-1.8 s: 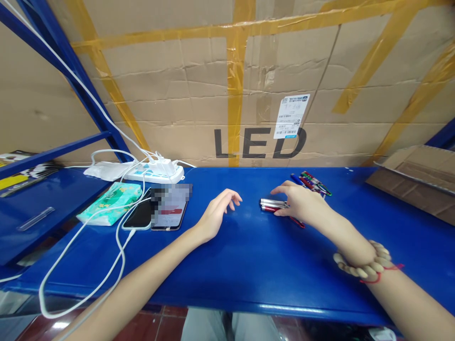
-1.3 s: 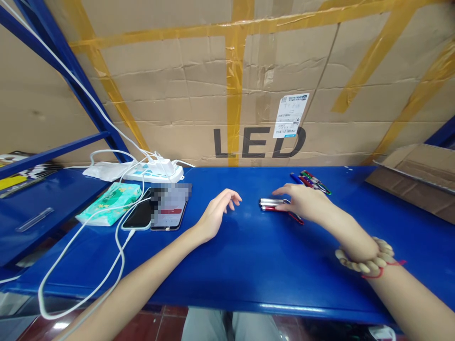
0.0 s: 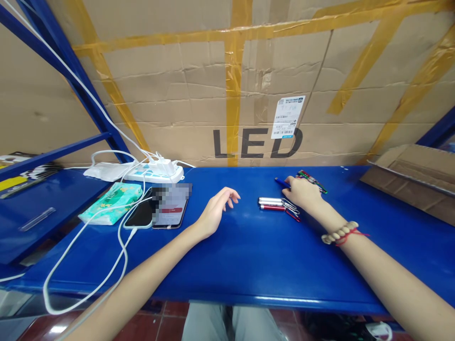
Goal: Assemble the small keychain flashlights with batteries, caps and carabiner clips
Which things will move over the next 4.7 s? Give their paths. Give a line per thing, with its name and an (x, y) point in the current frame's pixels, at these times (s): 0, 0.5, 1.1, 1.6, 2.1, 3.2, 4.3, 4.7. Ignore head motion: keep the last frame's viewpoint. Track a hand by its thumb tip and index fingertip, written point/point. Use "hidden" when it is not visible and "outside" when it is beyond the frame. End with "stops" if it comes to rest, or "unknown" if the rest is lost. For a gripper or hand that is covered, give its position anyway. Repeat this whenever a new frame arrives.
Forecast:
blue mini flashlight: (282, 184) (278, 174) (250, 206) (240, 215) (234, 208) (239, 214) (235, 210) (233, 217)
left hand: (229, 189)/(239, 200) (231, 190)/(239, 200) (242, 197)/(237, 215) (241, 200)/(228, 221) (236, 194)/(231, 223) (245, 204)/(235, 229) (237, 195)/(230, 219) (231, 192)/(235, 204)
right hand: (286, 188)/(287, 184) (283, 177)/(283, 176) (258, 208)/(255, 213) (236, 219)/(237, 218) (240, 212)/(228, 205) (238, 216)/(231, 216) (237, 215)/(229, 208) (234, 220)/(228, 216)

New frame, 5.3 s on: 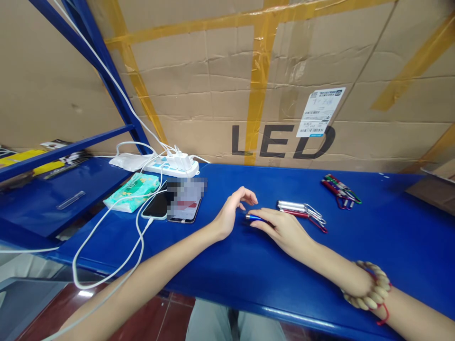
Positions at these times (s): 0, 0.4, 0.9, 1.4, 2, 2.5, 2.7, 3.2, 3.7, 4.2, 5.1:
blue mini flashlight: (254, 218) (254, 219) (260, 214) (261, 210) (249, 202) (245, 208) (245, 208) (245, 210) (246, 210) (243, 203) (245, 209)
blue carabiner clip: hidden hidden hidden hidden (265, 210) hidden hidden hidden (260, 215) (259, 206) (256, 218)
left hand: (242, 186)/(255, 204) (245, 188)/(258, 208) (263, 204)/(249, 223) (267, 203)/(261, 217) (262, 198)/(255, 209) (258, 205)/(254, 216) (258, 207)/(254, 217) (258, 209)/(255, 218) (259, 209)/(257, 218) (257, 202)/(252, 211) (256, 211)/(248, 219)
right hand: (251, 221)/(244, 218) (250, 222)/(246, 219) (256, 216)/(251, 200) (269, 201)/(257, 197) (264, 213)/(252, 197) (261, 218)/(256, 213) (261, 219)/(258, 218) (262, 222)/(259, 224) (262, 217)/(258, 221) (263, 213)/(257, 209) (258, 219)/(258, 214)

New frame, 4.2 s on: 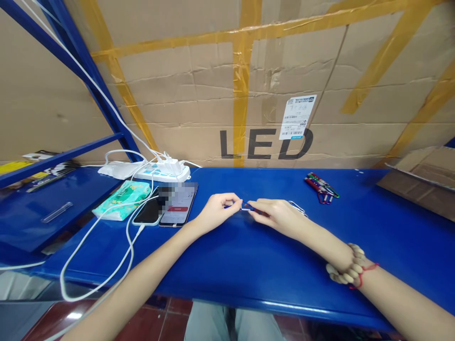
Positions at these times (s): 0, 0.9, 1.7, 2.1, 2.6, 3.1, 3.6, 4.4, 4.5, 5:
blue mini flashlight: (230, 204) (232, 209) (234, 210) (235, 209) (236, 205) (240, 207) (243, 206) (240, 204) (243, 210) (241, 213)
blue carabiner clip: (246, 206) (244, 217) (243, 214) (244, 214) (248, 198) (250, 198) hidden hidden hidden hidden
left hand: (243, 202)/(240, 211) (242, 210)/(236, 219) (242, 208)/(238, 218) (245, 207)/(240, 218) (246, 204)/(245, 213) (250, 208)/(246, 214) (247, 207)/(245, 211) (248, 208)/(252, 210) (253, 213)/(258, 218) (239, 216)/(258, 220)
right hand: (250, 212)/(244, 209) (245, 218)/(246, 214) (245, 215)/(244, 216) (245, 213)/(247, 221) (251, 201)/(245, 206) (252, 203)/(246, 201) (247, 200)/(243, 203) (257, 199)/(256, 203) (259, 203)/(256, 207) (258, 211)/(256, 214)

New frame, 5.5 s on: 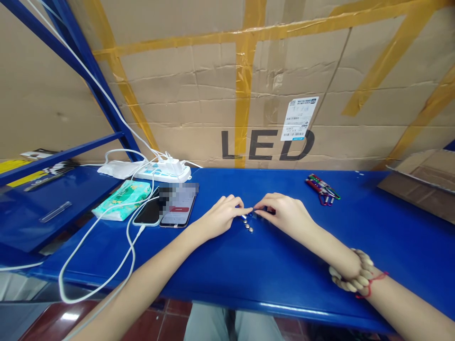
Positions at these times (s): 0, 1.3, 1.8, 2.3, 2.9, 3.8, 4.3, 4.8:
silver button battery: (251, 230) (251, 230) (251, 230) (251, 230) (251, 230) (246, 221) hidden hidden
silver button battery: (244, 217) (251, 205) (248, 203) (248, 202) hidden hidden hidden hidden
left hand: (234, 210)/(255, 212) (248, 207)/(249, 204) (250, 208)/(251, 209) (249, 208)/(250, 209) (247, 211)/(251, 209) (245, 203)/(238, 209) (247, 206)/(239, 214) (247, 207)/(238, 218)
right hand: (259, 210)/(256, 211) (254, 205)/(253, 206) (254, 205)/(247, 205) (255, 206)/(247, 207) (250, 212)/(247, 212) (250, 223)/(244, 220) (249, 223)/(246, 222) (249, 224)/(249, 222)

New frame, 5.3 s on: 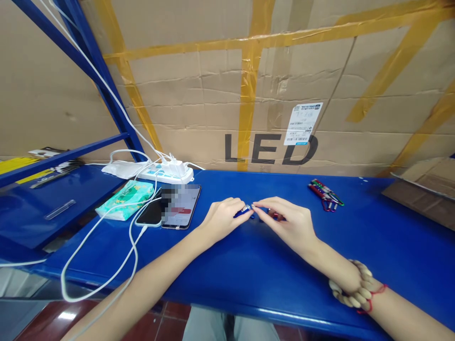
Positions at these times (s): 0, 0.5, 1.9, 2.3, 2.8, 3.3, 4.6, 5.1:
left hand: (250, 210)/(242, 217) (248, 212)/(244, 215) (254, 214)/(250, 215) (253, 215)/(246, 216) (248, 207)/(240, 212) (252, 213)/(240, 218) (253, 209)/(248, 208) (250, 209)/(252, 211)
right hand: (258, 209)/(254, 207) (256, 212)/(249, 212) (250, 223)/(247, 222) (249, 225)/(251, 223) (248, 222)/(245, 222) (256, 207)/(255, 207) (262, 216)/(260, 219) (260, 205)/(256, 207)

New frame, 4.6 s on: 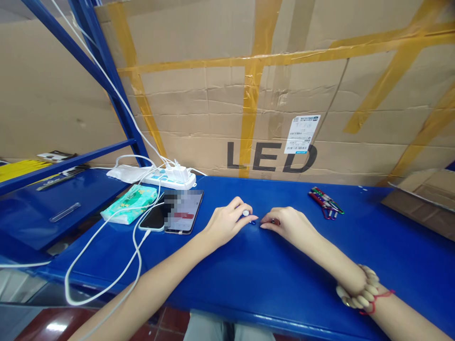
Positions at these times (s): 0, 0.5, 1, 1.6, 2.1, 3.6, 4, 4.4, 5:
blue mini flashlight: (245, 214) (250, 215) (250, 221) (253, 230) (251, 217) (256, 226) (254, 212) (234, 201) (244, 211)
left hand: (255, 216)/(250, 214) (252, 216)/(254, 217) (254, 224)/(253, 225) (256, 233)/(255, 235) (254, 220)/(251, 222) (258, 229)/(263, 232) (253, 215)/(255, 216) (240, 203)/(237, 208) (250, 211)/(247, 216)
right hand: (264, 223)/(262, 226) (262, 211)/(259, 213) (258, 216)/(258, 220) (258, 227)/(263, 232) (254, 219)/(257, 221) (263, 225)/(264, 228) (261, 209)/(258, 210) (253, 226)/(251, 227) (255, 225)/(251, 222)

